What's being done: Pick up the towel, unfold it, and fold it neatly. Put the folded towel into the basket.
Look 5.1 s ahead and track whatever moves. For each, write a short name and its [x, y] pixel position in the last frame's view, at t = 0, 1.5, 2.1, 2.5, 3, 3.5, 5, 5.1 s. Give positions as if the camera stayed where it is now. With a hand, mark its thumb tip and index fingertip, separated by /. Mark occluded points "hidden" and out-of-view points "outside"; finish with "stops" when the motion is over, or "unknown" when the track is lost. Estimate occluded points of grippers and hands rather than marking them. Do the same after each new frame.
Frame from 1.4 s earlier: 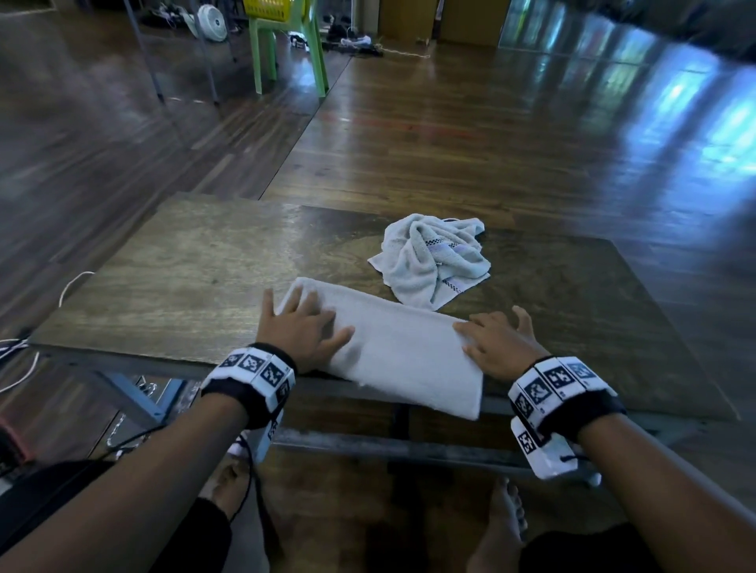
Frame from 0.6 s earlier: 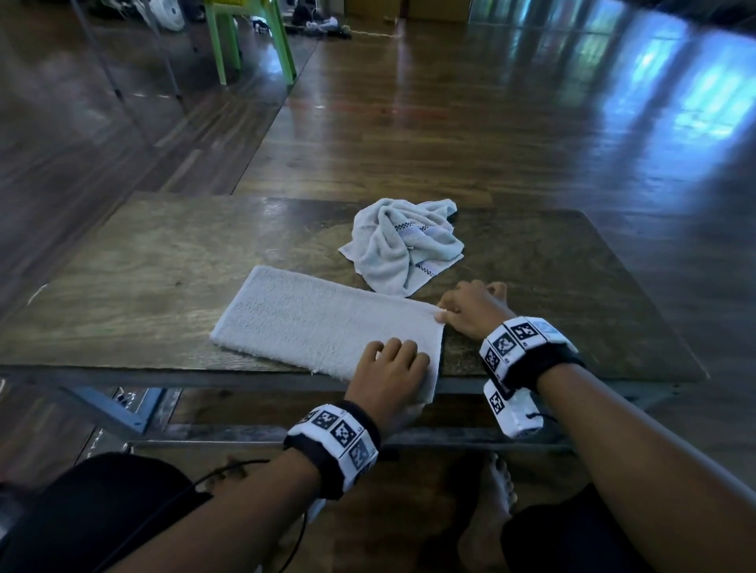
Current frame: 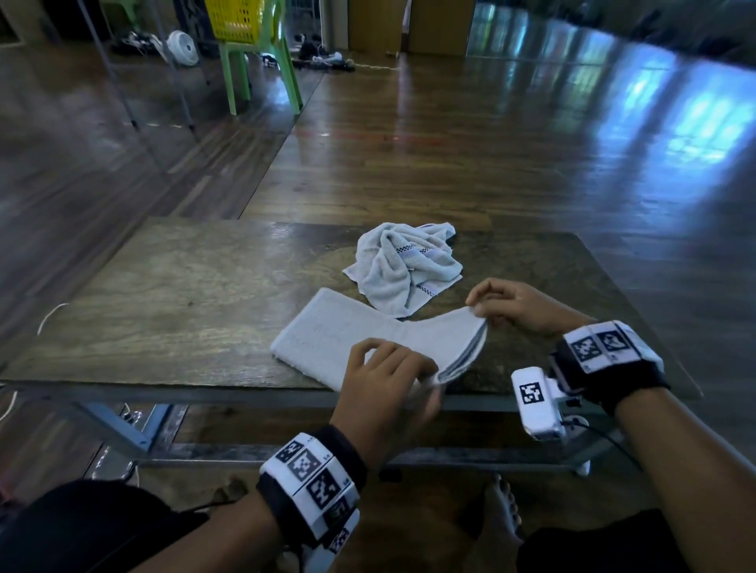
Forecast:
white towel with checkered stripe: [378, 337] [366, 355] [385, 388] [404, 384] [415, 379] [405, 378] [354, 346] [311, 333]
left hand: [440, 387]/[434, 378] [309, 342]/[303, 346] [334, 335]/[335, 335] [353, 332]/[350, 336] [401, 369]/[391, 353] [377, 352]/[365, 321] [266, 313]/[270, 309] [200, 300]/[206, 292]
right hand: [469, 312]/[467, 306] [358, 295]/[357, 293] [410, 339]/[412, 334] [429, 333]/[432, 333] [433, 346]/[430, 340] [427, 352]/[435, 321] [417, 307]/[402, 303] [380, 284]/[369, 282]

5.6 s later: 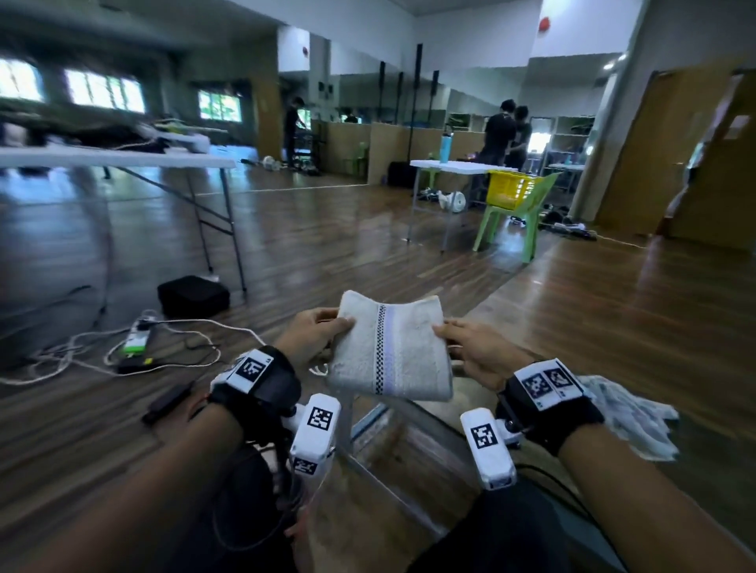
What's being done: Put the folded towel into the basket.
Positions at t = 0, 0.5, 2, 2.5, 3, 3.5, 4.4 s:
white towel with checkered stripe: [391, 347] [247, 401] [252, 466] [256, 473] stops
left hand: [353, 319]/[352, 315] [205, 382]/[202, 380] [222, 445]/[209, 438] [236, 452]/[226, 438] [223, 440]/[221, 438] [175, 516]/[179, 502] [232, 423]/[222, 434]
right hand: [433, 327]/[425, 328] [282, 369]/[276, 370] [262, 426]/[268, 418] [252, 447]/[262, 427] [259, 435]/[265, 426] [297, 472]/[299, 466] [307, 426]/[314, 423]

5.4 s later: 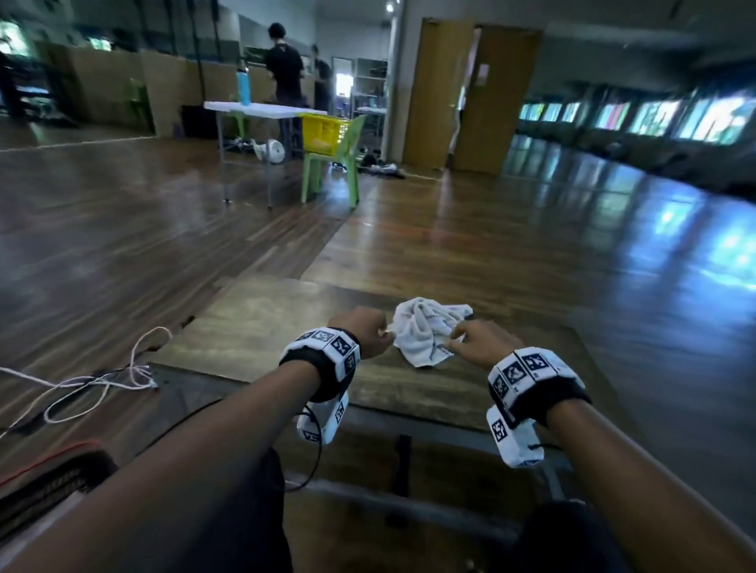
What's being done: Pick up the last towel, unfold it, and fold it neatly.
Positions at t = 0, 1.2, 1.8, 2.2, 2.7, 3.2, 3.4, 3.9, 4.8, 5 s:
second white towel with checkered stripe: [425, 328] [431, 338] [464, 344] [452, 316] [468, 354] [457, 348] [433, 352] [435, 356] [441, 357] [433, 343]
left hand: [395, 331]/[382, 326] [412, 374]/[407, 377] [449, 296]/[448, 300] [443, 224]/[438, 232] [459, 284]/[446, 295] [468, 268]/[465, 275] [457, 272]/[456, 281] [441, 272]/[439, 281] [426, 237]/[427, 242] [399, 226]/[397, 229]
right hand: [445, 343]/[449, 347] [433, 387]/[434, 383] [482, 314]/[480, 313] [520, 283]/[525, 286] [496, 264]/[496, 268] [495, 287]/[491, 290] [472, 348]/[469, 346] [469, 328]/[466, 326] [493, 357]/[492, 360] [529, 356]/[527, 359]

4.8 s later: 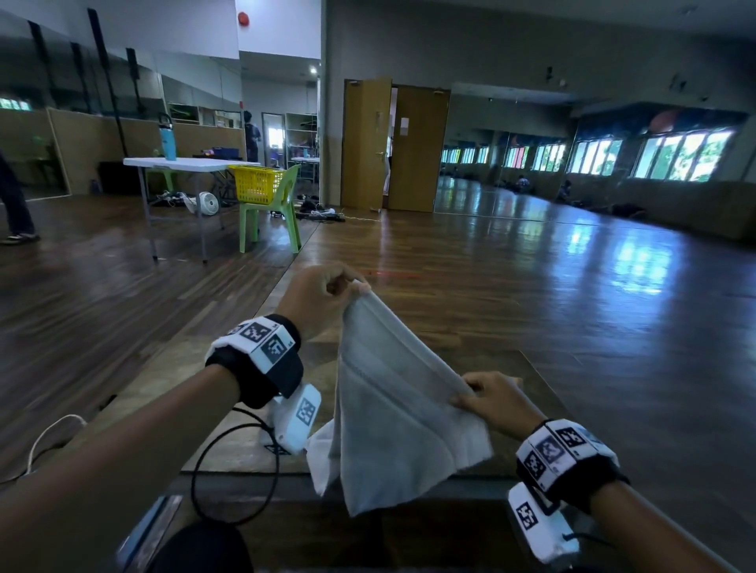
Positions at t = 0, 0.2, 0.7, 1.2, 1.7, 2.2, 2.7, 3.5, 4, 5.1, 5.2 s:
second white towel with checkered stripe: [396, 408] [386, 394] [393, 280] [399, 183] [372, 270] [363, 373] [363, 443] [369, 424] [370, 427] [379, 418] [380, 418]
left hand: [366, 285]/[367, 290] [337, 276]/[335, 280] [258, 92]/[244, 92] outside [265, 115]/[252, 111] [284, 272]/[279, 272] [294, 449]/[295, 447] [309, 391]/[310, 393] [293, 451]/[296, 451] [310, 448]/[311, 448] [307, 441]/[305, 441]
right hand: [448, 398]/[448, 402] [482, 391]/[480, 395] [545, 134]/[548, 131] outside [482, 122]/[489, 126] [444, 268]/[441, 271] [442, 476]/[434, 475] [440, 388]/[431, 389] [443, 457]/[435, 460] [465, 447]/[455, 440] [466, 438]/[458, 432]

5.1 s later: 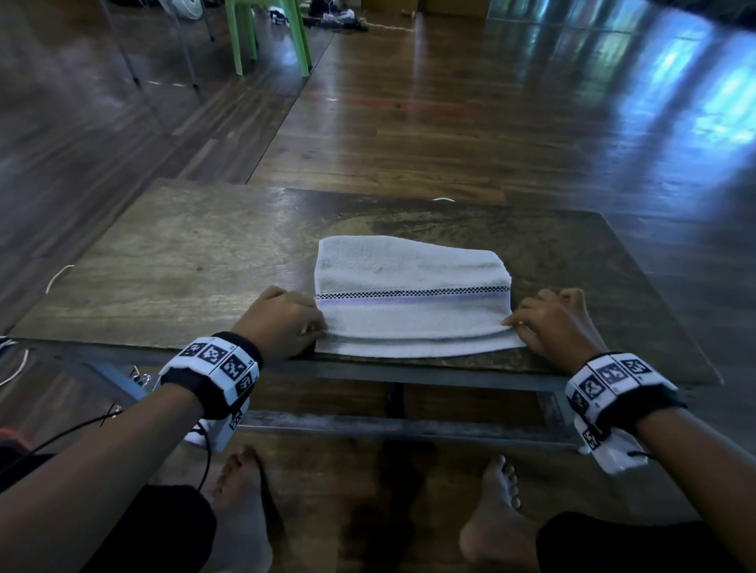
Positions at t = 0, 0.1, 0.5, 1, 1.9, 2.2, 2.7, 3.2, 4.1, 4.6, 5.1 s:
second white towel with checkered stripe: [412, 298] [414, 298] [415, 299] [416, 300] [413, 290] [427, 276] [421, 313] [412, 294] [396, 340] [406, 308] [411, 293]
left hand: [323, 330]/[325, 328] [319, 322]/[317, 321] [321, 352]/[326, 349] [325, 353]/[329, 344] [305, 318]/[303, 314] [286, 235]/[277, 228] [213, 118]/[214, 108] [214, 172]/[231, 193] [292, 356]/[292, 350] [314, 306]/[314, 305] [318, 273]/[317, 274]
right hand: [521, 335]/[509, 328] [524, 326]/[516, 319] [529, 357]/[517, 343] [531, 346]/[521, 335] [543, 339]/[536, 328] [583, 270]/[577, 255] [669, 182]/[689, 155] [637, 216]/[638, 217] [510, 372]/[501, 363] [493, 321]/[486, 320] [522, 283]/[515, 277]

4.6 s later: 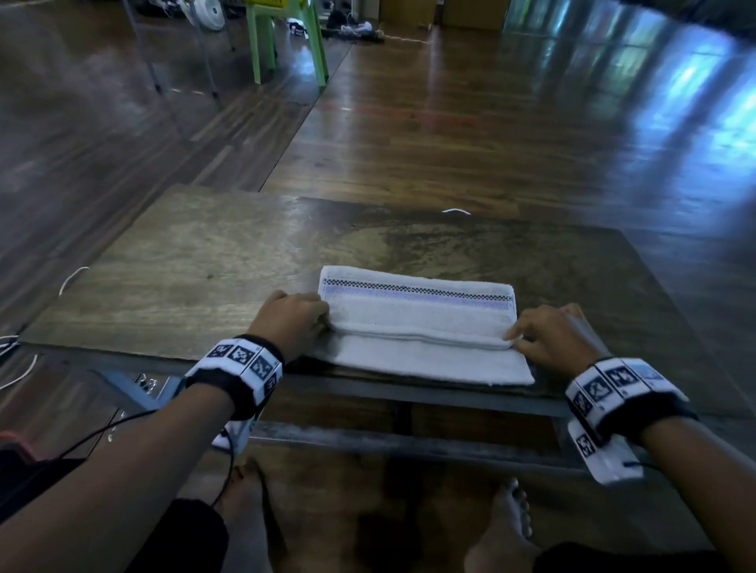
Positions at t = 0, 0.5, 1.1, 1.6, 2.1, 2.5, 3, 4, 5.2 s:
second white towel with checkered stripe: [419, 325] [426, 310] [421, 318] [419, 333] [430, 356] [411, 367] [418, 371] [411, 366] [406, 335]
left hand: [325, 320]/[325, 318] [330, 286]/[330, 287] [316, 338]/[316, 336] [306, 398]/[311, 367] [291, 332]/[291, 329] [312, 312]/[310, 318] [375, 311]/[378, 308] [327, 307]/[337, 300] [393, 344]/[390, 315]
right hand: [510, 341]/[503, 340] [542, 303]/[535, 297] [540, 378]/[529, 361] [533, 417]/[527, 383] [578, 354]/[577, 349] [519, 336]/[511, 338] [456, 321]/[457, 318] [504, 325]/[494, 320] [481, 332]/[489, 306]

